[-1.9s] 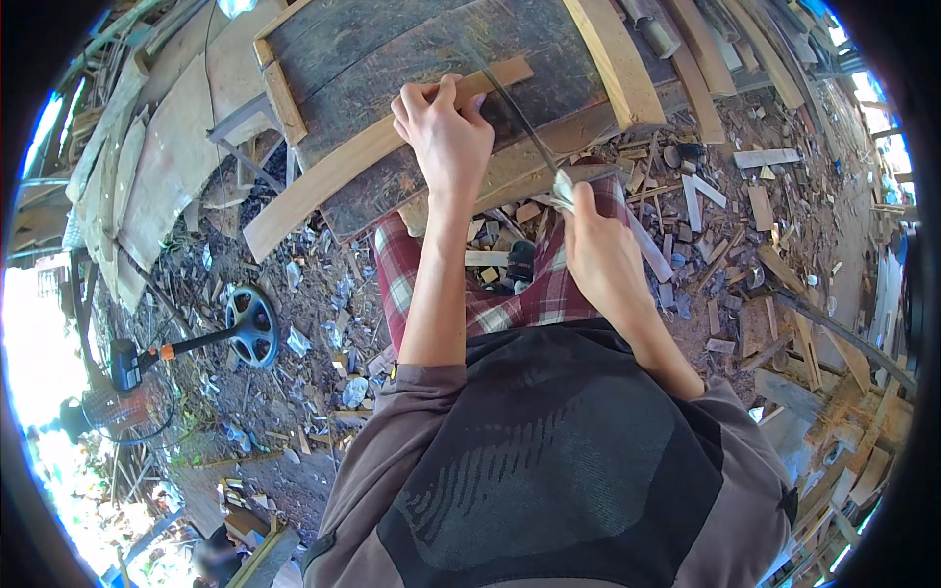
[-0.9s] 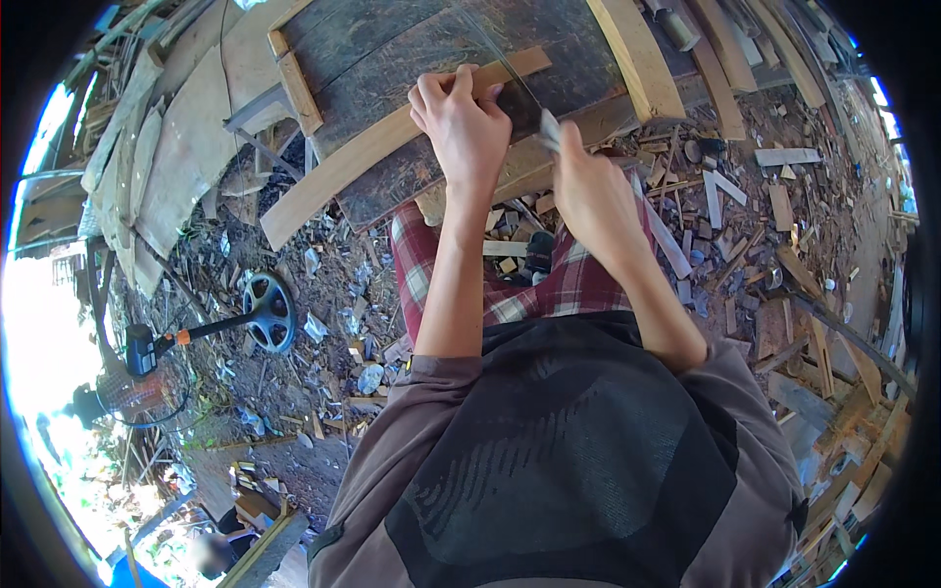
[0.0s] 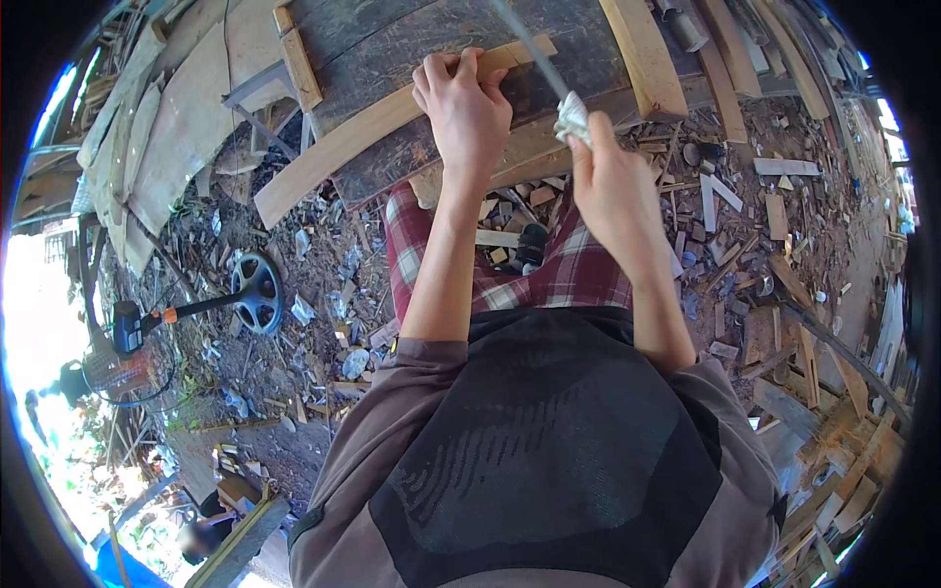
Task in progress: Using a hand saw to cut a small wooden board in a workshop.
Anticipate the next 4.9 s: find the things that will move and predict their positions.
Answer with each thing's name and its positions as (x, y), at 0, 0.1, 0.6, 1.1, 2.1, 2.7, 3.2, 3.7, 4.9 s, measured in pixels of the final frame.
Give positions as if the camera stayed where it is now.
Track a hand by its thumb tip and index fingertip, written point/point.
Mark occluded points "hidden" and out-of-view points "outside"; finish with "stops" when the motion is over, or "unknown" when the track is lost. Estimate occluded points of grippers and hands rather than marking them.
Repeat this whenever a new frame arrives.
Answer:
thin light-brown wooden board: (394, 110) (396, 108) (398, 109) (400, 107) (392, 105) (404, 93) (400, 104) stops
hand saw with cloth-wrapped handle: (550, 73) (549, 78) (538, 76) (532, 68) (547, 106) (545, 91) (556, 108) (559, 124) (562, 121)
right hand: (576, 141)/(592, 140) (571, 148)/(586, 145) (564, 144)/(577, 140) (558, 129)/(571, 126) (578, 193)/(587, 174) (565, 167)/(575, 151) (584, 193)/(596, 180) (589, 219)/(601, 202) (589, 209)/(600, 193)

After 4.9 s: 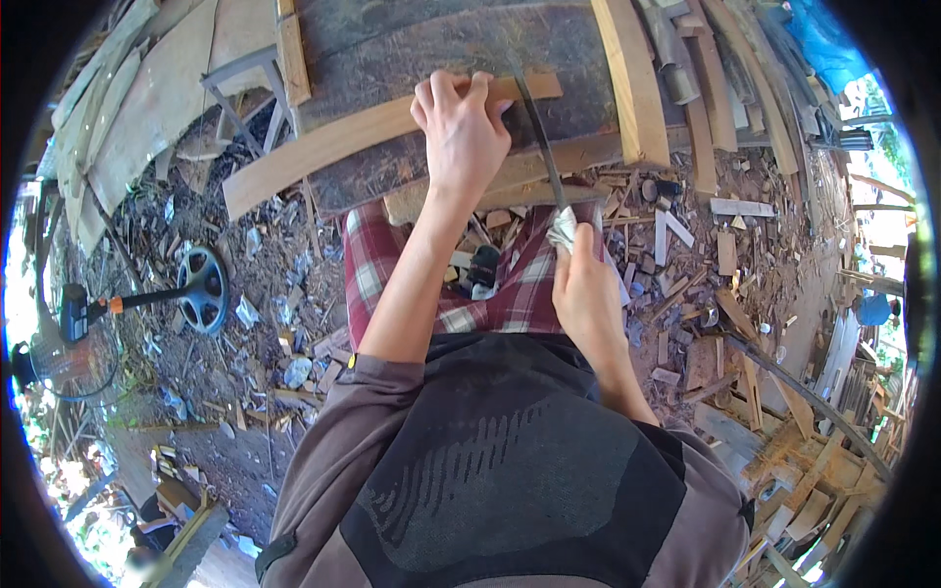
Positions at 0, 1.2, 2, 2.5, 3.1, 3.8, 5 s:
hand saw with cloth-wrapped handle: (547, 156) (532, 171) (548, 158) (524, 112) (537, 147) (537, 165) (537, 140)
left hand: (493, 104)/(490, 81) (481, 114)/(469, 88) (489, 107)/(476, 82) (489, 109)/(480, 83) (492, 106)/(483, 80) (478, 102)/(475, 78) (481, 103)/(476, 77)
right hand: (561, 243)/(573, 229) (545, 247)/(558, 232) (562, 247)/(579, 233) (540, 191)/(552, 175) (551, 236)/(567, 228) (554, 250)/(568, 243) (554, 228)/(566, 213)

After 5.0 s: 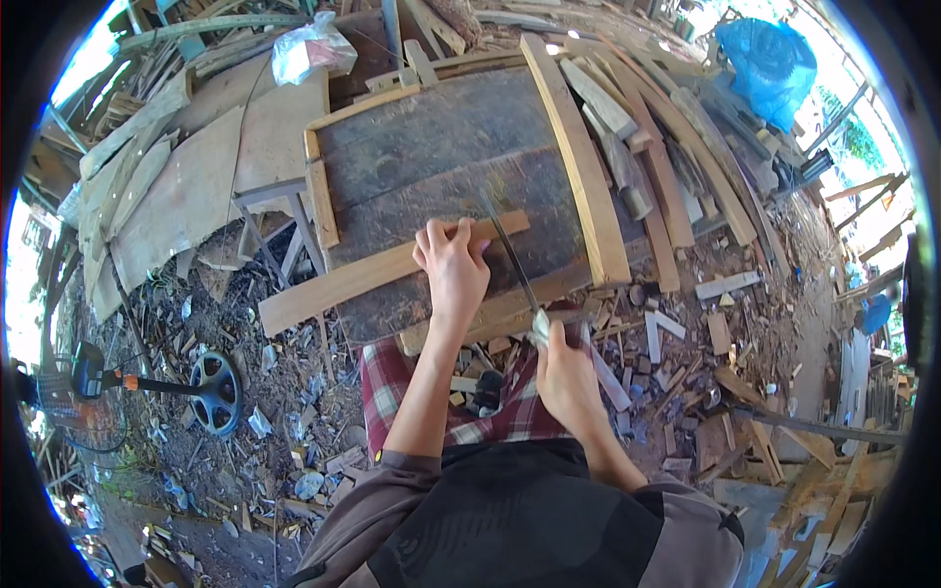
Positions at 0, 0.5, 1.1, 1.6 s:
thin light-brown wooden board: (393, 265) (396, 261) (389, 243) (378, 230)
hand saw with cloth-wrapped handle: (522, 276) (521, 275) (549, 255) (531, 262)
left hand: (476, 248)/(470, 226) (478, 243)/(472, 223) (470, 218)/(468, 214) (461, 208)/(458, 196)
right hand: (542, 348)/(551, 334) (540, 341)/(552, 334) (557, 335)/(569, 333) (536, 331)/(550, 331)

